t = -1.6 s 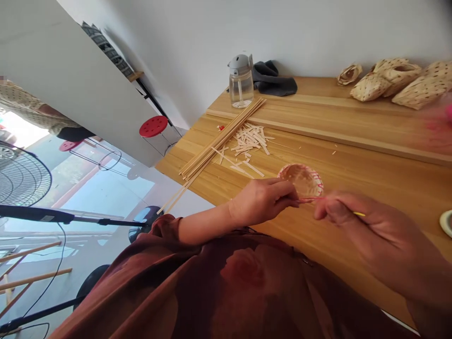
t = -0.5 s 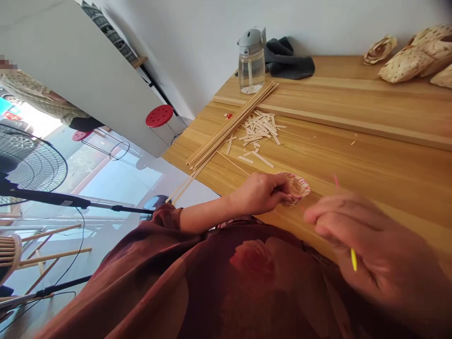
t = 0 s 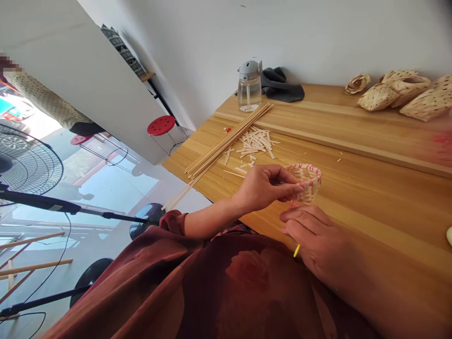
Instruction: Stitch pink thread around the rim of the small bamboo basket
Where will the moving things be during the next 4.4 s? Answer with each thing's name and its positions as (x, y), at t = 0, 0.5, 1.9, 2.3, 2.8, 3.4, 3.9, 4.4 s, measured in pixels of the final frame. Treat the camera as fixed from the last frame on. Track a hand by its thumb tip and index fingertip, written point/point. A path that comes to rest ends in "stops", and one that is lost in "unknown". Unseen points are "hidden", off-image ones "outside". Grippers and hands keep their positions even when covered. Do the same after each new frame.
small woven bamboo basket: (304, 182) (294, 175) (299, 175) (314, 186) (319, 194) (298, 183) (301, 195) (300, 195)
yellow needle with pink thread: (297, 249) (322, 210) (302, 208) (310, 220) (313, 227) (304, 227) (305, 219) (308, 236)
left hand: (313, 192)/(293, 186) (298, 180)/(282, 178) (299, 201)/(294, 198) (298, 221)/(307, 212) (301, 236)/(308, 220) (304, 215)/(295, 207) (303, 214)/(287, 203) (304, 229)/(293, 221)
right hand: (287, 228)/(278, 232) (318, 216)/(311, 215) (302, 211)/(297, 220) (309, 223)/(304, 232) (310, 231)/(312, 246) (311, 236)/(301, 231) (306, 229)/(304, 228) (307, 244)/(302, 241)

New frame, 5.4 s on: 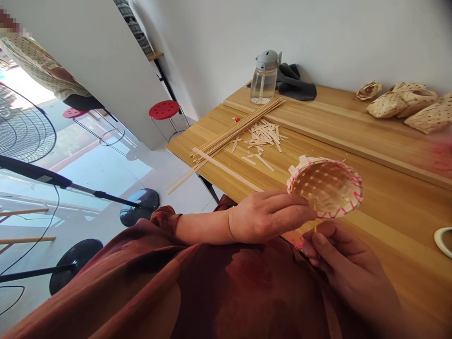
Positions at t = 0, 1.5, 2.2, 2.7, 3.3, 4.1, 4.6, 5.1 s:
small woven bamboo basket: (326, 187) (301, 223) (299, 230) (308, 240) (302, 266) (305, 277) (305, 274) (291, 227)
yellow needle with pink thread: (315, 224) hidden (310, 234) (359, 212) (365, 182) (348, 182) (369, 176) (379, 204)
left hand: (301, 226)/(315, 219) (289, 249)/(288, 247) (293, 257)/(293, 256) (305, 254)/(299, 246) (306, 270)/(302, 259) (300, 297)/(296, 275) (302, 280)/(299, 269) (307, 223)/(295, 213)
right hand: (310, 232)/(313, 244) (295, 237)/(296, 247) (321, 227)/(317, 231) (342, 216)/(339, 214) (329, 187)/(362, 198) (311, 185)/(338, 197) (323, 177)/(357, 192) (332, 219)/(361, 251)

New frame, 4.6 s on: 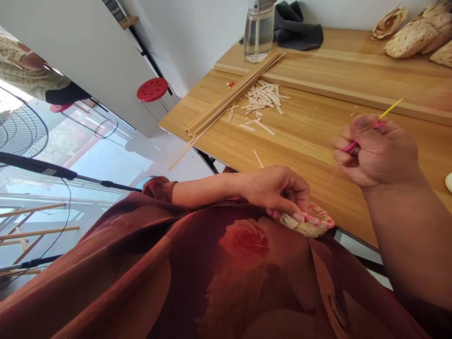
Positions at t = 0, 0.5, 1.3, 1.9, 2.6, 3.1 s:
small woven bamboo basket: (311, 220) (296, 183) (318, 137) (314, 139) (313, 131) (313, 129)
yellow needle with pink thread: (389, 110) (413, 95) (290, 208) (312, 159) (312, 164) (310, 165)
left hand: (308, 225)/(305, 218) (314, 176)/(300, 169) (330, 139)/(299, 140) (324, 145)/(295, 146) (314, 159)/(302, 160) (304, 160)/(303, 161)
right hand: (333, 121)/(372, 136) (348, 124)/(378, 172) (272, 212)/(290, 213) (308, 163)/(308, 175) (310, 164)/(308, 176) (309, 169)/(303, 186)

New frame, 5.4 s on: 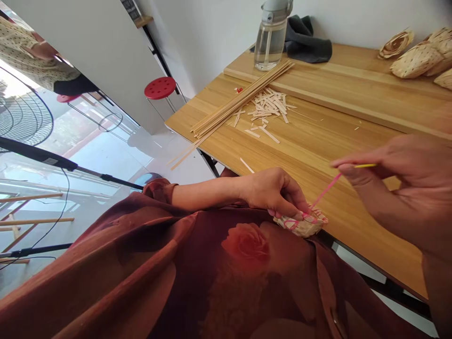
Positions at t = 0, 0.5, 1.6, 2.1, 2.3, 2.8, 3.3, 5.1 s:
small woven bamboo basket: (305, 221) (305, 223) (317, 172) (318, 170) (316, 170) (318, 163) (314, 171) (324, 174)
yellow needle with pink thread: hidden (355, 186) (330, 194) (332, 186) (348, 181) (329, 187) (341, 183) (338, 176)
left hand: (306, 223)/(305, 216) (309, 227)/(306, 220) (320, 178)/(308, 173) (324, 177)/(310, 170) (323, 179)/(309, 172) (320, 181)/(313, 178) (313, 177)/(308, 176) (330, 175)/(315, 173)

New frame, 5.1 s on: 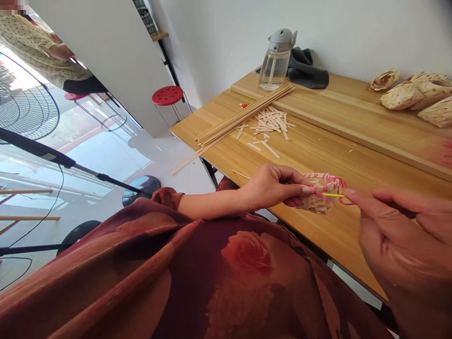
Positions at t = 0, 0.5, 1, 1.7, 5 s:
small woven bamboo basket: (321, 192) (317, 190) (318, 191) (322, 199) (325, 141)
yellow needle with pink thread: (334, 195) (330, 191) (326, 188) (324, 196) hidden
left hand: (328, 194)/(313, 190) (331, 194)/(313, 189) (335, 195)/(313, 189) (333, 198)/(318, 193) (341, 154)/(317, 152)

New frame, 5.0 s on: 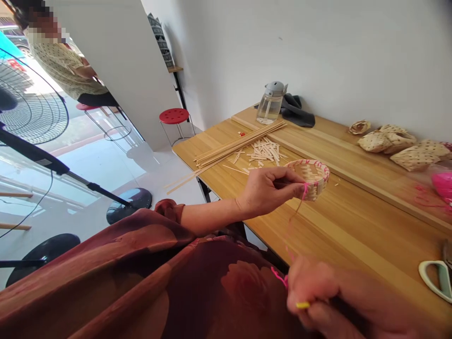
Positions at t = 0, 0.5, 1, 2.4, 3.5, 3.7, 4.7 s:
small woven bamboo basket: (309, 178) (307, 199) (312, 212) (309, 200) (309, 208) stops
yellow needle with pink thread: hidden hidden (316, 209) hidden (281, 255) (296, 295) hidden
left hand: (322, 192)/(304, 186) (312, 198)/(294, 198) (321, 209)/(300, 208) (313, 204)/(300, 210) (315, 208)/(296, 211) stops

